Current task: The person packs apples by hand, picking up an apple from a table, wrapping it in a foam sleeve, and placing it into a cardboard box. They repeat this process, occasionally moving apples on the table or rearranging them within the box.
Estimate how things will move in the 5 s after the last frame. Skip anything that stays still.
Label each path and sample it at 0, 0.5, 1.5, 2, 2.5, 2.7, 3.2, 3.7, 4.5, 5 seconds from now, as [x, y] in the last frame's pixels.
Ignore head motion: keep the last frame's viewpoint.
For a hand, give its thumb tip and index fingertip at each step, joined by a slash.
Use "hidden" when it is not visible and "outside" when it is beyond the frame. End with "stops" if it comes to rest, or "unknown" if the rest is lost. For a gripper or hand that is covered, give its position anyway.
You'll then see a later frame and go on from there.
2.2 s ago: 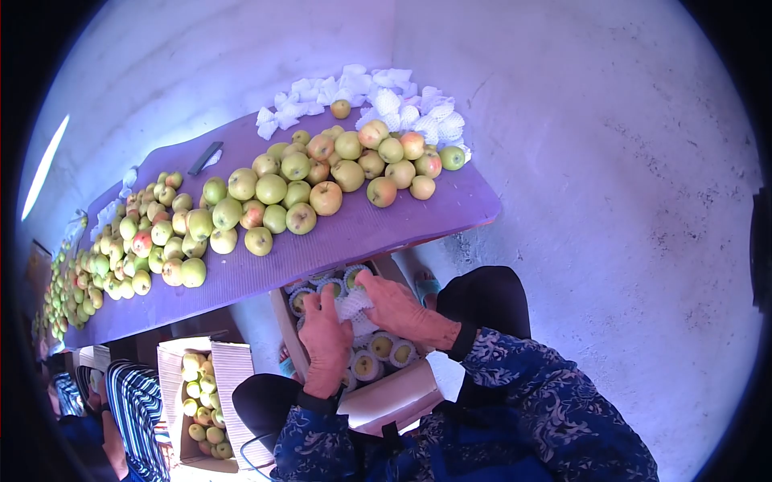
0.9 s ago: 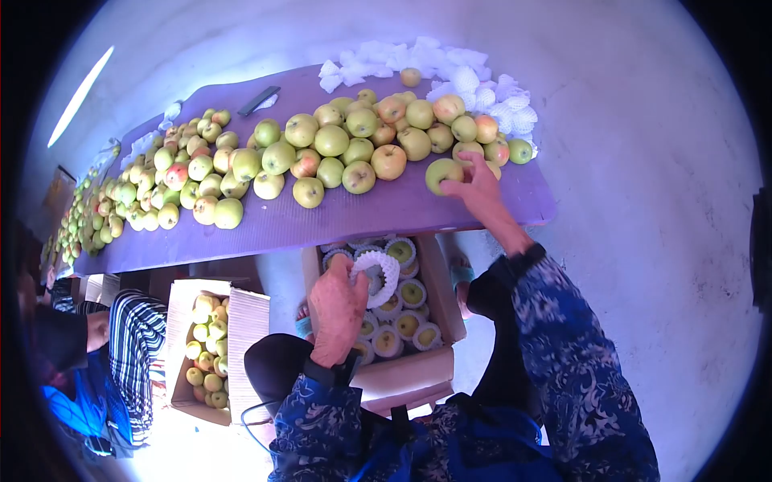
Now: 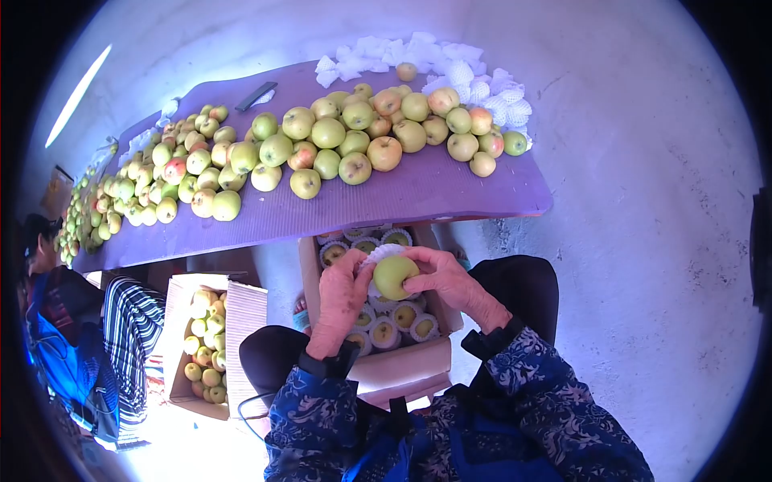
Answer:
green apple with faint blush: [396, 277] [401, 268] [386, 279] [383, 272] [395, 275] [398, 278] [403, 286] [415, 334] [379, 287] [373, 281]
white foam net sleeve: [384, 260] [392, 261] [389, 277] [386, 274] [395, 275] [398, 279] [402, 286] [415, 335] [379, 288] [374, 283]
left hand: [370, 266]/[364, 264] [379, 270]/[370, 265] [378, 272]/[382, 245] [388, 276]/[374, 244] [399, 279]/[383, 255] [380, 268]/[382, 259] [384, 268]/[380, 265] [423, 327]/[416, 316] [315, 259]/[321, 252] [318, 260]/[325, 253]
right hand: [405, 288]/[395, 260] [407, 282]/[406, 253] [408, 284]/[405, 260] [418, 286]/[409, 266] [399, 292]/[411, 261] [402, 293]/[409, 260] [406, 293]/[405, 272] [416, 339]/[413, 321] [380, 287]/[378, 274] [375, 280]/[377, 276]

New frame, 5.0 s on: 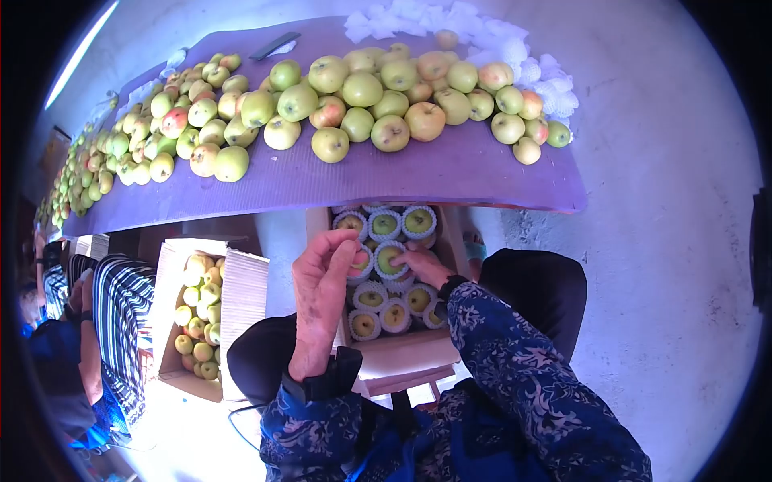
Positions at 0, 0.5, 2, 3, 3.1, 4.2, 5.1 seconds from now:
white foam net sleeve: [391, 261] [389, 262] [391, 260] [390, 261] [390, 262] [411, 263] [411, 263]
white foam net sleeve: hidden hidden hidden hidden hidden [560, 96] [470, 174]
left hand: [349, 243]/[357, 235] [318, 236]/[324, 228] [337, 236]/[346, 228] [348, 237]/[358, 230] [351, 236]/[361, 231] [390, 245]/[397, 241] [421, 245]/[417, 237]
right hand: [394, 260]/[395, 254] [388, 268]/[403, 243] [393, 272]/[404, 243] [393, 268]/[404, 241] [394, 268]/[407, 240] [563, 93]/[572, 90] [486, 216]/[484, 205]

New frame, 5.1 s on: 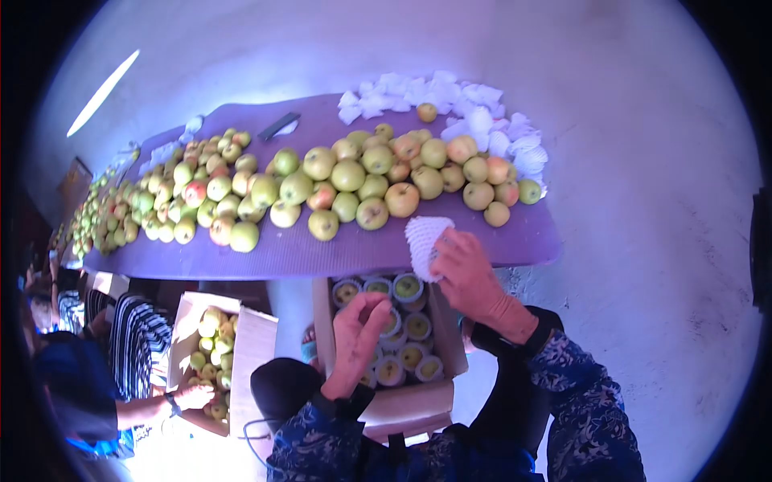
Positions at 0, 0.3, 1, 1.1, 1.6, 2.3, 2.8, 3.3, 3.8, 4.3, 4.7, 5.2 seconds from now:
yellow-orange apple: [462, 149] [462, 149] [462, 149] [462, 149] [462, 149] [466, 141] [440, 246] [424, 301] [408, 325] [411, 326] [403, 326] [398, 317]
white foam net sleeve: [427, 246] [383, 293] [398, 316] [402, 317] [402, 330] [406, 326] [400, 326] [401, 328] [395, 338] [407, 324] [405, 323] [406, 313]
left hand: [387, 306]/[386, 299] [378, 309]/[360, 285] [378, 316]/[379, 301] [381, 319]/[385, 307] [384, 323]/[383, 312] [392, 317]/[384, 308] [384, 320]/[379, 312] [386, 320]/[376, 312] [386, 320]/[379, 316] [396, 317]/[388, 313] [408, 329]/[397, 312] [393, 314]/[397, 303]
right hand: [443, 279]/[439, 271] [400, 332]/[388, 320] [409, 347]/[403, 331] [412, 347]/[407, 331] [475, 198]/[487, 172] [458, 155]/[474, 127] [441, 271]/[444, 225] [419, 331]/[427, 281] [407, 355]/[408, 304] [411, 354]/[411, 305] [409, 348]/[414, 297] [418, 332]/[418, 312]

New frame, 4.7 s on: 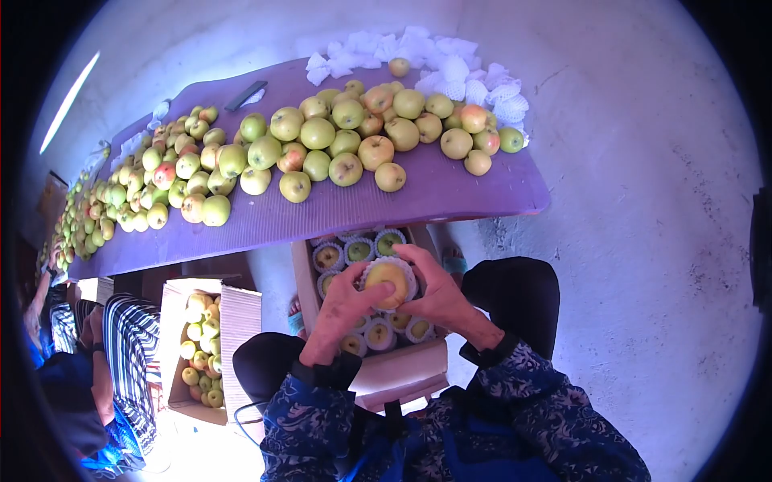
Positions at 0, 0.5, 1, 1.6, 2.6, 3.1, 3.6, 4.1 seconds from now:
left hand: [392, 287]/[379, 271] [373, 272]/[378, 260] [388, 280]/[367, 262] [381, 270]/[379, 269] [389, 285]/[382, 272] [380, 280]/[383, 267] [384, 282]/[379, 259] [369, 270]/[380, 261]
right hand: [395, 308]/[395, 252] [402, 290]/[401, 269] [412, 290]/[410, 276] [398, 291]/[416, 269] [403, 300]/[403, 261] [415, 285]/[410, 272] [409, 296]/[414, 266] [396, 300]/[401, 261]

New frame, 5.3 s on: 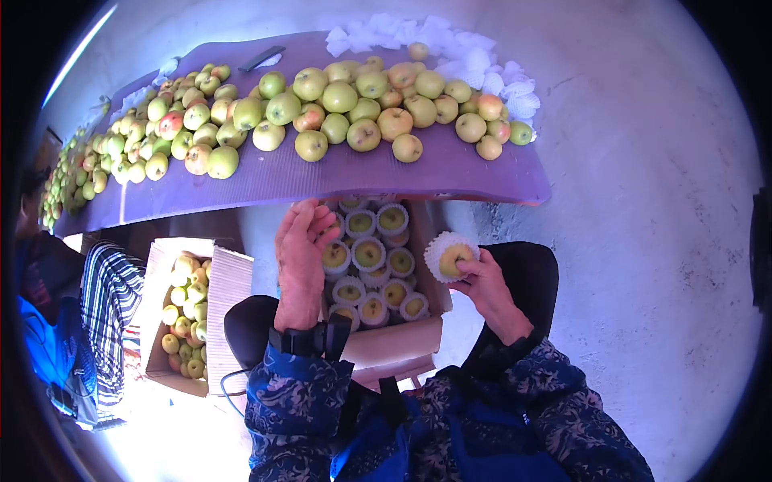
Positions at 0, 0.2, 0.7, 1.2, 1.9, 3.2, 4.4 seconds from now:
yellow-orange apple: [456, 260] [429, 259] [404, 259] [403, 254] stops
white foam net sleeve: [451, 258] [426, 258] [404, 258] stops
left hand: [306, 205]/[316, 200] [309, 207]/[318, 201] [315, 213]/[323, 206] [326, 219]/[334, 212] [309, 215]/[315, 209] [398, 228]/[403, 234] [395, 237]/[398, 240]
right hand: [457, 265]/[461, 249] [430, 263]/[439, 252] [401, 259]/[416, 259] [403, 253]/[406, 258] [396, 252]/[402, 249] [468, 210]/[465, 201] [463, 65]/[476, 56]

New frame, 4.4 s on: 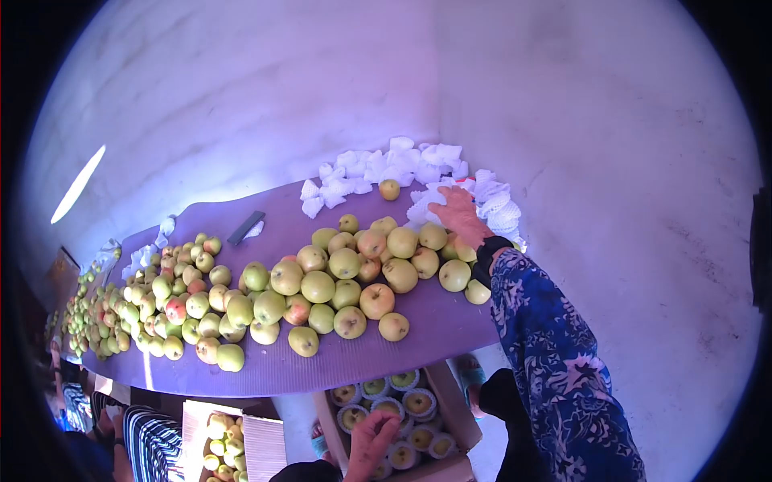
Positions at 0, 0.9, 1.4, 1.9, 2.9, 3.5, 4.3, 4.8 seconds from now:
red and yellow apple: [467, 246] [467, 246] [467, 246] [467, 246] [467, 246] [464, 246] [469, 242] [445, 343]
white foam net sleeve: [439, 195] [386, 411] [400, 425] [405, 430] [404, 436] [361, 425] [375, 424] [397, 427]
left hand: [394, 421]/[399, 421] [389, 423]/[367, 406] [394, 428]/[385, 419] [390, 425]/[385, 414] [392, 428]/[384, 420] [348, 418]/[339, 414] [359, 417]/[350, 412] [383, 420]/[374, 415]
right hand: [428, 208]/[439, 189] [403, 412]/[391, 387] [407, 418]/[402, 404] [420, 423]/[411, 410] [487, 305]/[500, 282] [454, 251]/[465, 219] [463, 254]/[475, 228] [470, 344]/[444, 329]

